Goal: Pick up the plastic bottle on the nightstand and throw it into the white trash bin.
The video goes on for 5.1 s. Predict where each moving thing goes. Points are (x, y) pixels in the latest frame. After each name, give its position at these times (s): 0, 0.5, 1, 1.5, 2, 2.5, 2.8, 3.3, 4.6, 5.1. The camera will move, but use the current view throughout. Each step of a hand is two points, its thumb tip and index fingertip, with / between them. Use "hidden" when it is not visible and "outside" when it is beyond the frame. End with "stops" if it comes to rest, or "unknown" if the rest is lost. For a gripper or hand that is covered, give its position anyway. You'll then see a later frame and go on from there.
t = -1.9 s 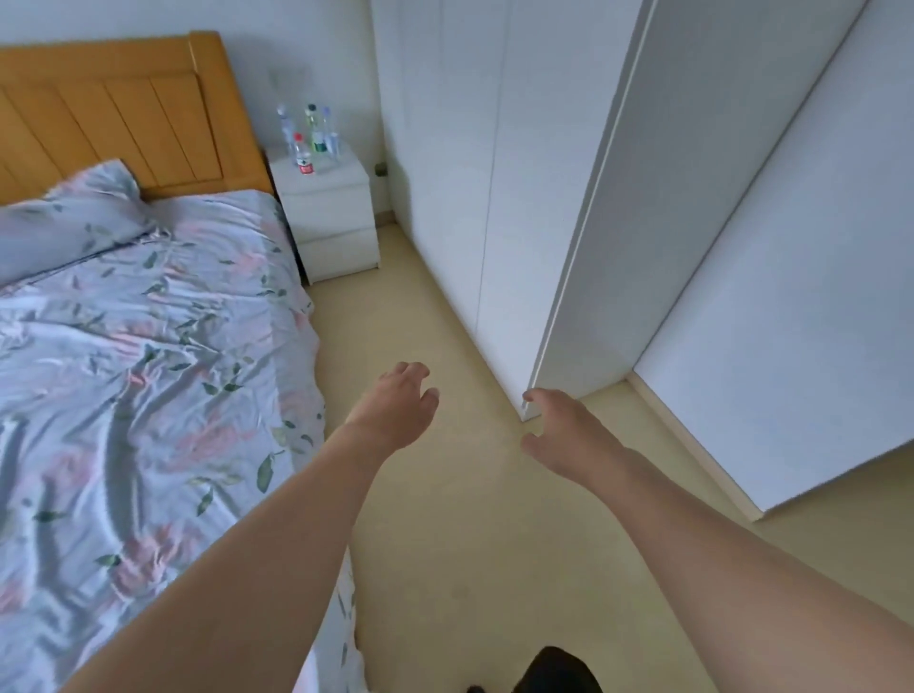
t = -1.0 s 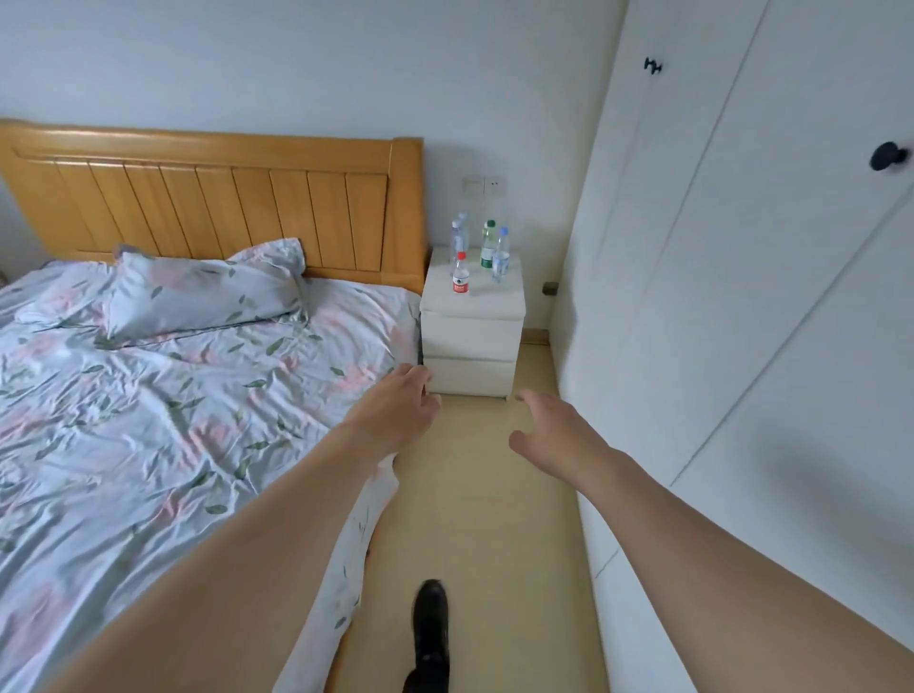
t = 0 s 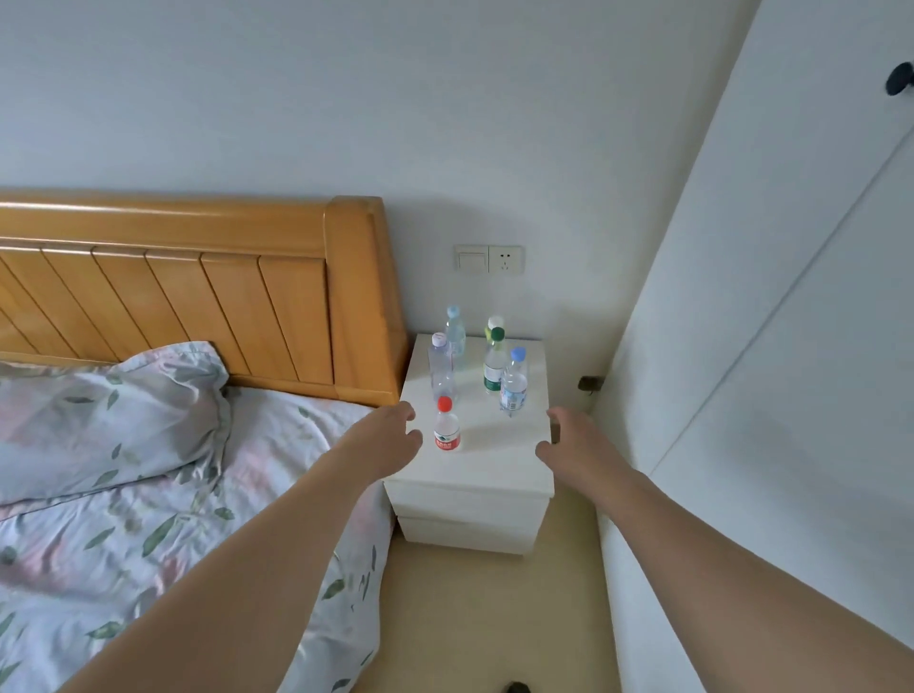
clear bottle with red cap and label: (447, 427) (447, 427) (452, 416) (363, 464) outside hidden hidden hidden hidden hidden
clear bottle with blue cap: (514, 384) (514, 384) (508, 383) (381, 417) outside hidden hidden hidden hidden hidden
left hand: (416, 429)/(411, 413) (453, 384)/(442, 375) (446, 386)/(441, 385) (336, 448)/(325, 467) outside unknown
right hand: (543, 444)/(549, 409) (508, 352)/(519, 334) (511, 359)/(514, 355) (379, 390)/(378, 385) outside unknown

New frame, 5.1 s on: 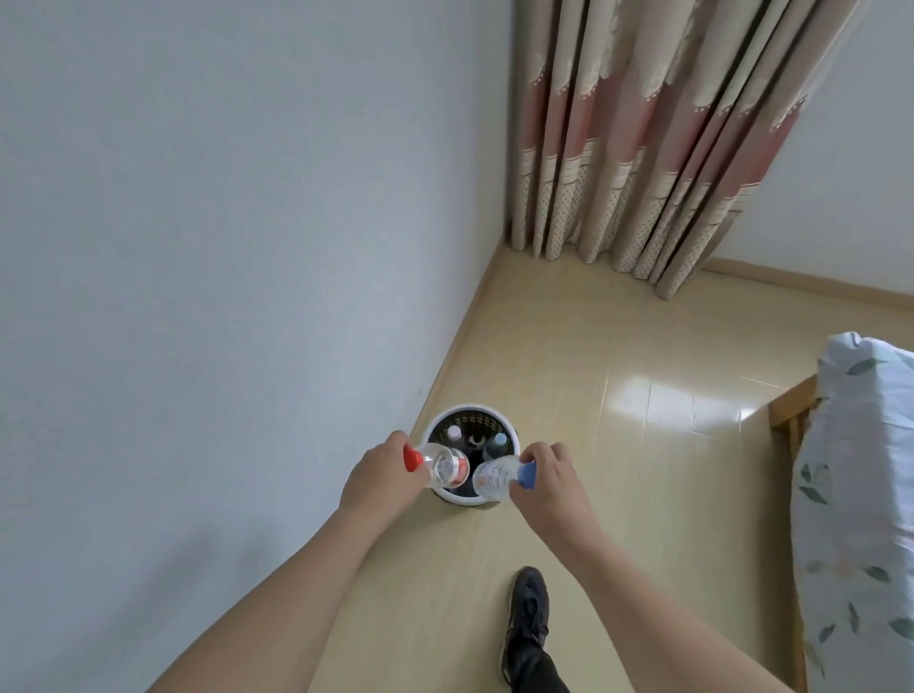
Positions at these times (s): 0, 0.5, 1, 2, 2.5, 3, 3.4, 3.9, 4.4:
clear bottle with red cap and label: (441, 464) (466, 442) (469, 458) stops
clear bottle with blue cap: (500, 477) (483, 443) (489, 436) hidden hidden hidden hidden hidden hidden
left hand: (421, 462)/(412, 453) (463, 428)/(457, 425) (461, 435)/(459, 433) (830, 659)/(852, 638) unknown
right hand: (518, 477)/(524, 460) (490, 445)/(489, 440) (486, 450)/(488, 438) outside unknown

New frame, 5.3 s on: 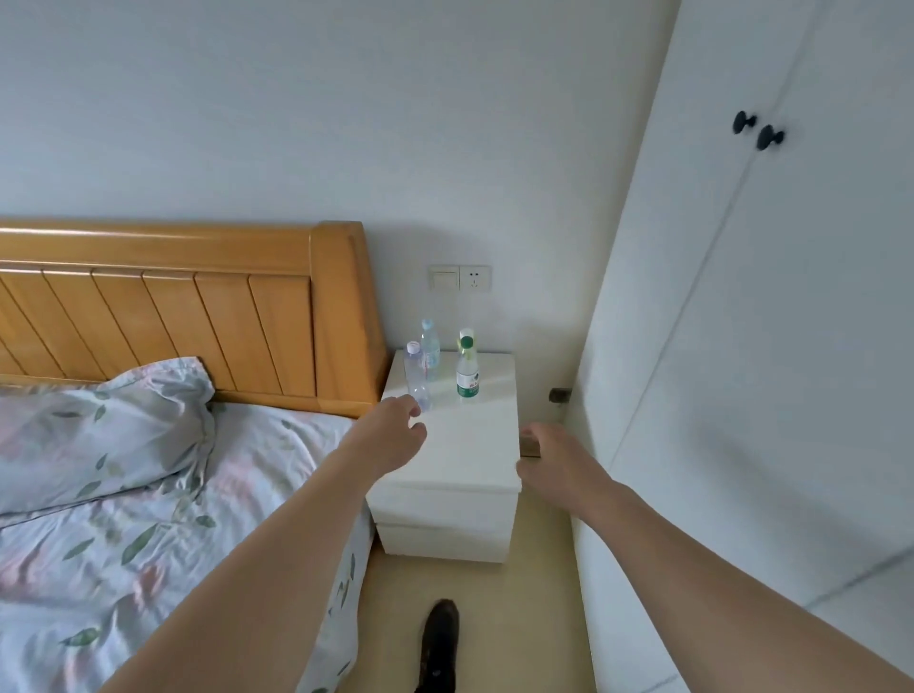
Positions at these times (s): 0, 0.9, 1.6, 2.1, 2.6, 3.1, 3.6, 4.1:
clear bottle with white and pink cap: (416, 376) (424, 377) (205, 542) hidden hidden hidden hidden hidden
clear bottle with dark green cap: (467, 370) (460, 375) (265, 461) outside hidden hidden hidden hidden
left hand: (418, 421)/(417, 408) (416, 342)/(410, 344) (178, 500)/(155, 510) unknown
right hand: (520, 465)/(513, 432) (456, 347)/(459, 345) (253, 432)/(246, 422) outside unknown

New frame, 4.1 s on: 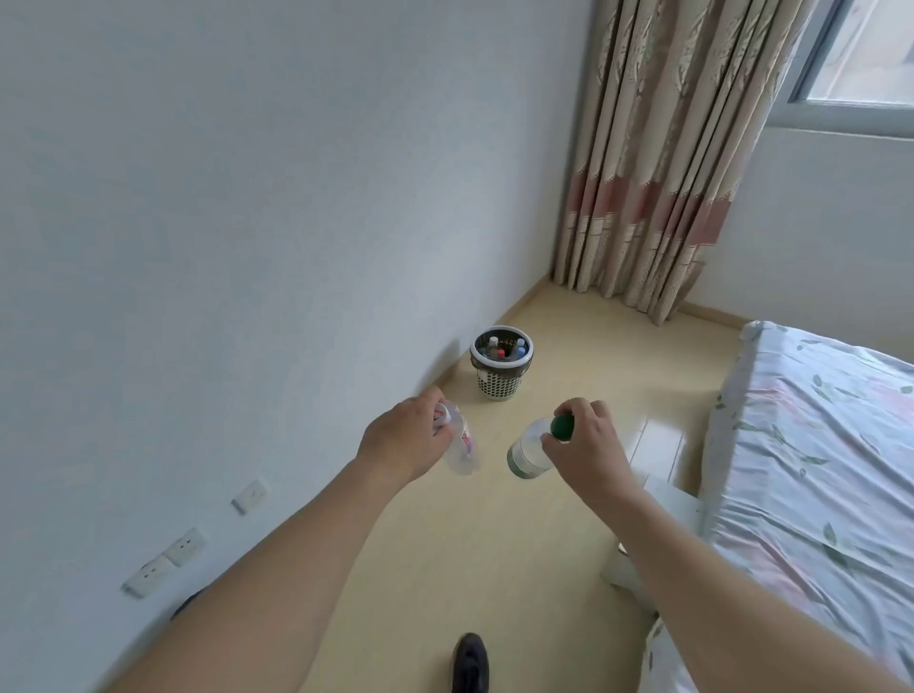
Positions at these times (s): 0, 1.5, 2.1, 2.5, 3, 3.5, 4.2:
clear bottle with white and pink cap: (456, 439) (510, 229) (500, 309) (501, 339) (507, 285) hidden hidden
clear bottle with dark green cap: (537, 447) (540, 227) (511, 291) (506, 319) (511, 279) hidden hidden
left hand: (449, 416)/(439, 407) (501, 226)/(498, 224) (499, 308)/(495, 308) (500, 337)/(495, 337) (500, 282)/(496, 284) (561, 225)/(564, 226) (766, 300)/(788, 303)
right hand: (549, 433)/(556, 416) (547, 231)/(549, 228) (518, 296)/(519, 294) (504, 329)/(507, 324) (530, 277)/(528, 274) (587, 234)/(595, 228) (765, 324)/(813, 328)

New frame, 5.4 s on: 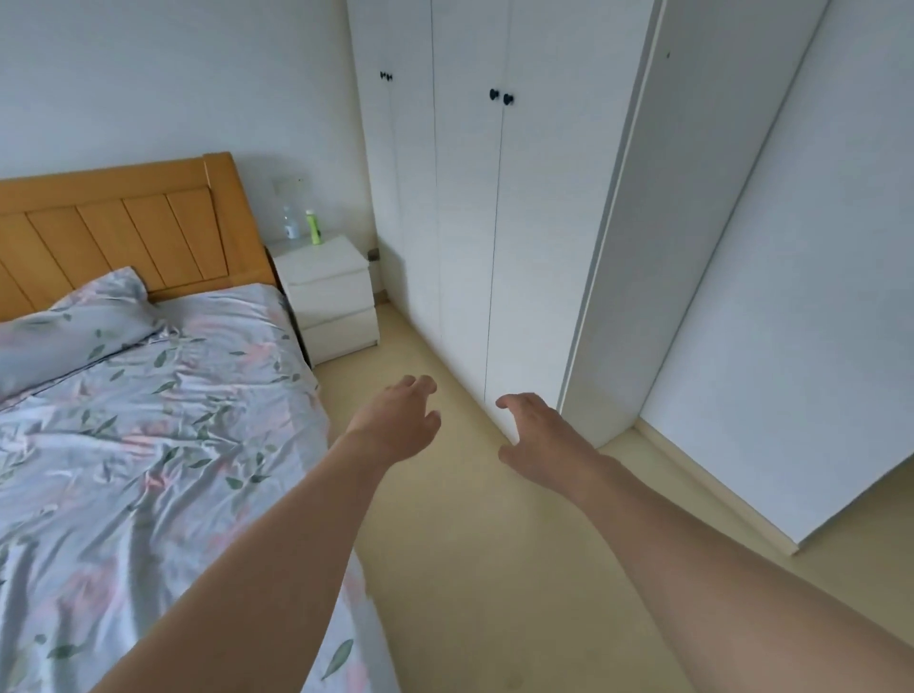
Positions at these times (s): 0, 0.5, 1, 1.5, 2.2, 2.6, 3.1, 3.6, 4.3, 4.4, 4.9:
clear bottle with pale blue cap: (290, 224) (290, 224) (290, 224) (290, 224) (290, 224) (290, 224) (296, 226) (277, 203) (232, 241) (240, 255) (250, 316)
lime green bottle with white cap: (313, 227) (313, 227) (313, 227) (313, 227) (313, 227) (313, 227) (315, 229) (294, 199) (234, 228) (233, 238) (224, 294)
left hand: (436, 406)/(433, 384) (433, 280)/(426, 269) (323, 214)/(317, 209) (317, 177)/(311, 174) (302, 159)/(299, 158) (290, 186)/(287, 184) (293, 207)/(290, 208) (272, 175)/(265, 179) (223, 195)/(209, 205) (229, 206)/(217, 217) (230, 255)/(232, 271)
right hand: (507, 442)/(500, 399) (480, 290)/(470, 268) (372, 216)/(366, 203) (355, 181)/(352, 173) (329, 159)/(327, 154) (314, 182)/(313, 179) (309, 211)/(311, 211) (285, 178)/(285, 177) (231, 198)/(215, 199) (232, 206)/(214, 207) (221, 250)/(192, 254)

